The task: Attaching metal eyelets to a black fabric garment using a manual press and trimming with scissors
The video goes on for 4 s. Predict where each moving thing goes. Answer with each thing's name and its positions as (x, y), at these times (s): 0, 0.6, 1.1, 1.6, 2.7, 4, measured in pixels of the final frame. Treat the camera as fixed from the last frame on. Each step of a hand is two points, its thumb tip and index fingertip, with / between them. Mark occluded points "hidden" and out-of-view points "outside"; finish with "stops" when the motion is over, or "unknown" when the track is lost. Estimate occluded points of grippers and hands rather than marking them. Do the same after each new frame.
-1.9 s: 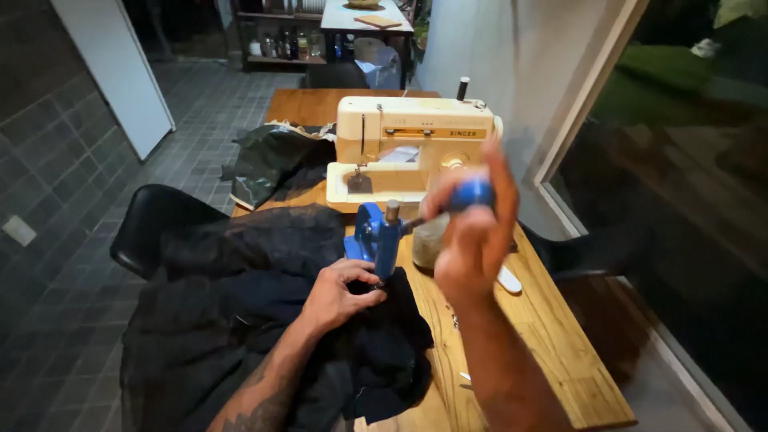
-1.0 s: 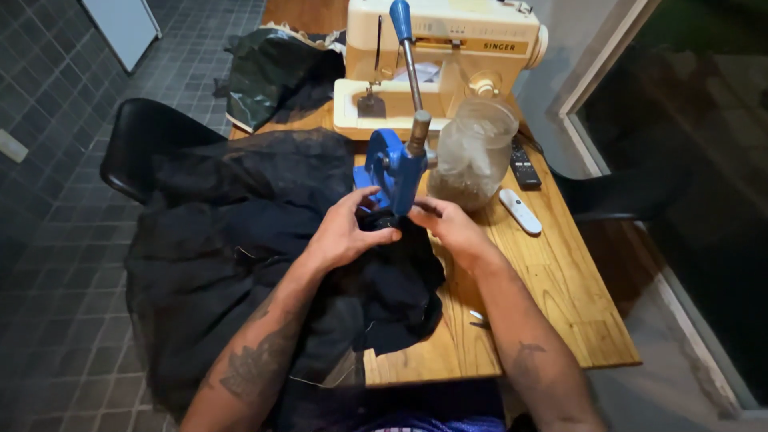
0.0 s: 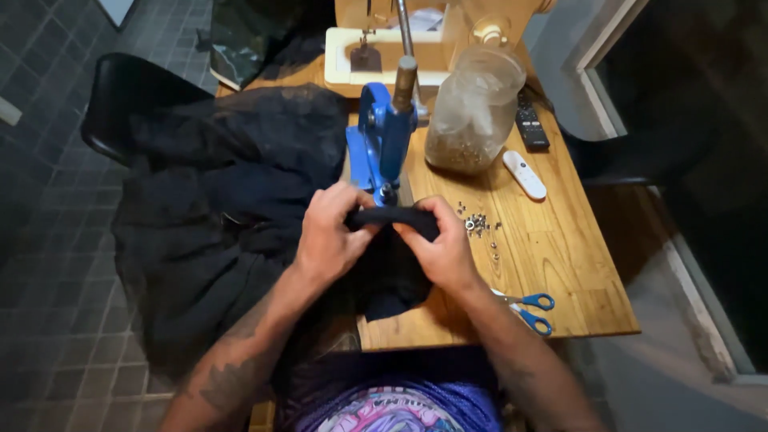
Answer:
blue-handled scissors: (523, 308) (523, 308) (523, 308) (523, 308) (523, 308) (475, 321)
left hand: (380, 221)/(374, 211) (363, 298)/(358, 299) (365, 316)/(366, 297) (387, 329)/(405, 303) (368, 304)/(392, 288) (364, 313)/(375, 310)
right hand: (399, 226)/(412, 209) (429, 295)/(422, 289) (426, 319)/(422, 305) (437, 319)/(434, 315) (423, 339)/(419, 317) (488, 336)/(489, 327)

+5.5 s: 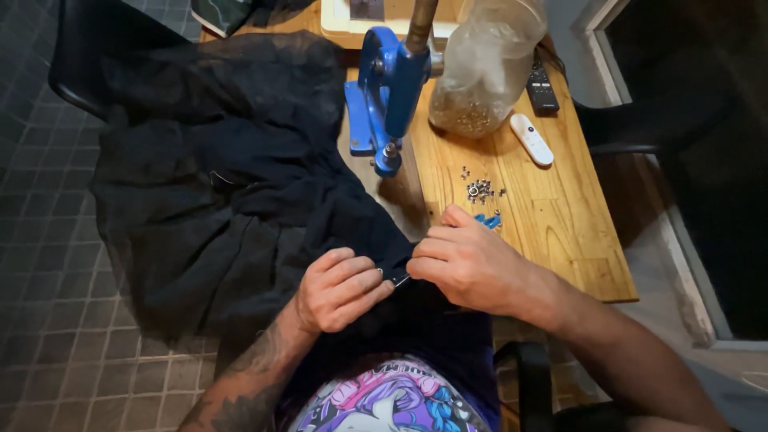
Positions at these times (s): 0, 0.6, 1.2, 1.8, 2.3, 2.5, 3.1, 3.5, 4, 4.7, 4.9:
blue-handled scissors: (478, 227) (446, 233) (466, 219) (523, 226) (458, 239) (443, 226) (468, 243) (490, 259) (478, 254) (440, 261) (431, 286)
left hand: (384, 295)/(389, 291) (391, 282)/(390, 277) (402, 282)/(403, 280) (398, 271)/(398, 266) (400, 268)/(404, 248) (409, 247)/(389, 222) (394, 245)/(391, 213) (397, 241)/(392, 207) (403, 254)/(393, 215) (403, 256)/(383, 220) (399, 251)/(382, 219)
right hand: (419, 267)/(415, 270) (417, 285)/(418, 285) (415, 275)/(415, 274) (448, 245)/(462, 243) (437, 237)/(432, 228) (426, 230)/(417, 219) (414, 254)/(415, 240) (422, 269)/(413, 264) (414, 264)/(417, 252) (414, 259)/(418, 261) (446, 245)/(449, 251)

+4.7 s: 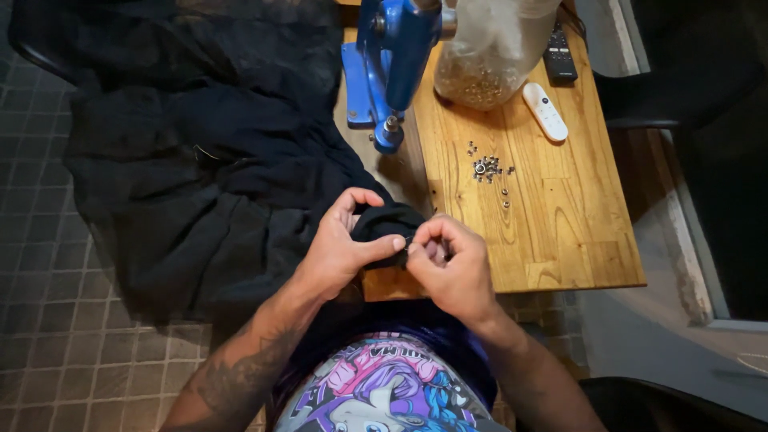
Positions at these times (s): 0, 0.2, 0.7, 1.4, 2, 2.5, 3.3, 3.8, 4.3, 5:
black fabric garment: (226, 166) (225, 165) (223, 167) (230, 172) (225, 174) (226, 178) (219, 195) (219, 197) (217, 191) (220, 185)
blue-handled scissors: (442, 251) (431, 279) (402, 355) (426, 398) outside (429, 269) (428, 263) stops
left hand: (401, 242)/(381, 203) (398, 237)/(380, 201) (381, 236)/(375, 202) (379, 227)/(375, 204) (381, 226)/(376, 206) (382, 230)/(381, 207) (394, 237)/(391, 202) (392, 235)/(387, 196) stops
right hand: (413, 247)/(417, 248) (449, 233)/(452, 240) (400, 363)/(380, 370) outside outside (446, 307)/(444, 263) (449, 293)/(435, 257) (458, 284)/(437, 255) (437, 298)/(439, 258) (436, 291)/(438, 256)

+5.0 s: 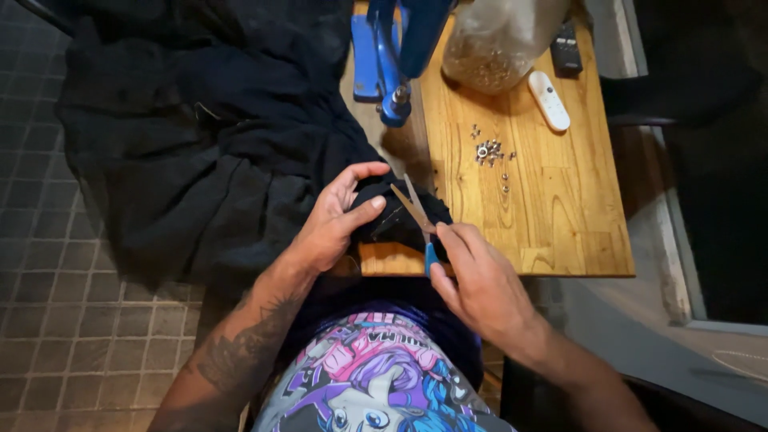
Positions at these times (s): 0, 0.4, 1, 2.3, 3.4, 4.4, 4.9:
blue-handled scissors: (427, 229) (427, 227) (481, 214) (559, 216) (424, 270) (422, 260) (430, 251)
left hand: (387, 203)/(390, 169) (386, 202)/(388, 166) (386, 200)/(379, 164) (388, 216)/(377, 174) (402, 216)/(385, 179) (401, 221)/(390, 185) (401, 223)/(390, 186)
right hand: (431, 262)/(436, 226) (432, 259)/(432, 225) (480, 242)/(485, 206) (564, 250)/(561, 232) (408, 219)/(413, 217) (413, 223)/(419, 229) (413, 225)/(421, 230)

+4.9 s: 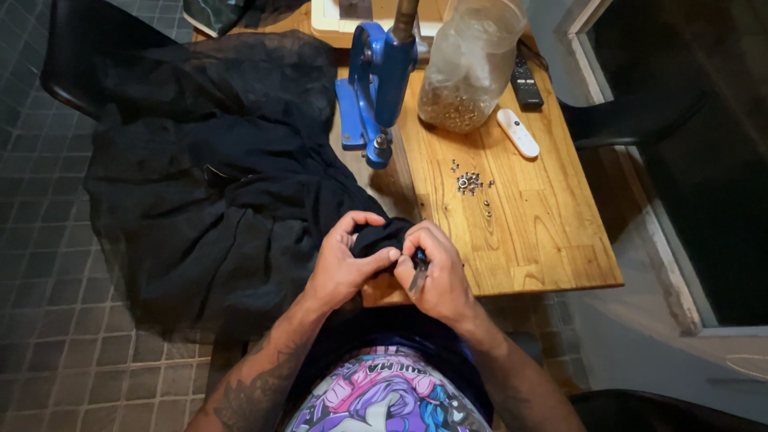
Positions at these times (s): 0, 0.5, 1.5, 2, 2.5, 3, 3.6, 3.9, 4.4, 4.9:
blue-handled scissors: (419, 274) (427, 238) (411, 254) (408, 254) (415, 256) (539, 234) stops
left hand: (394, 254)/(382, 221) (382, 238)/(369, 213) (388, 245)/(373, 208) (387, 242)/(370, 202) (383, 241)/(368, 201) (385, 251)/(365, 202) (382, 242)/(365, 208) (379, 239)/(367, 209) (387, 247)/(373, 212) (397, 255)/(385, 219)
right hand: (404, 253)/(411, 257) (445, 268)/(429, 235) (421, 291)/(427, 245) (418, 286)/(422, 247) (418, 295)/(421, 254) (538, 266)/(551, 246) (557, 261)/(550, 257) (472, 239)/(473, 224) (401, 244)/(402, 240) (409, 247)/(413, 252)

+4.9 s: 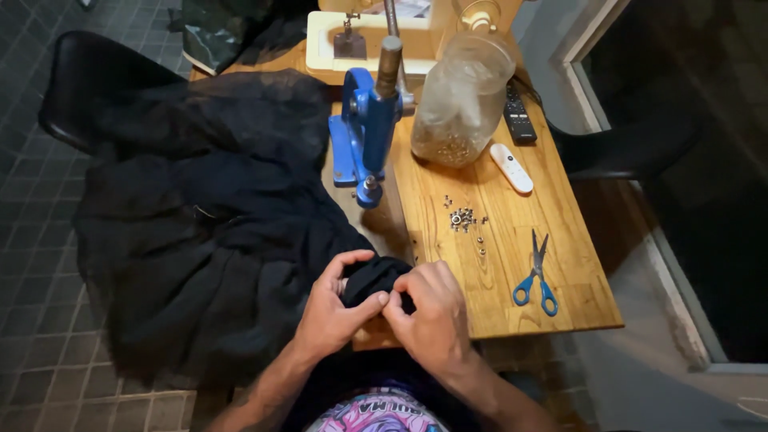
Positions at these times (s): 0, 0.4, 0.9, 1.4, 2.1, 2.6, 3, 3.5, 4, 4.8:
blue-handled scissors: (536, 274) (536, 274) (536, 274) (536, 274) (532, 284) (528, 311) (428, 326) (393, 290) stops
left hand: (386, 296)/(374, 258) (384, 294)/(372, 259) (375, 289)/(365, 262) (368, 271)/(356, 235) (374, 280)/(357, 232) (370, 278)/(360, 250) (371, 278)/(362, 247) (372, 283)/(358, 236) (370, 280)/(348, 230) (368, 278)/(346, 230)
right hand: (397, 290)/(401, 295) (389, 298)/(392, 302) (388, 305)/(381, 294) (541, 283)/(562, 271) (528, 315)/(546, 310) (535, 346)/(544, 309) (446, 360)/(444, 318) (422, 323)/(417, 281) (422, 314)/(418, 279) (417, 311)/(411, 281)

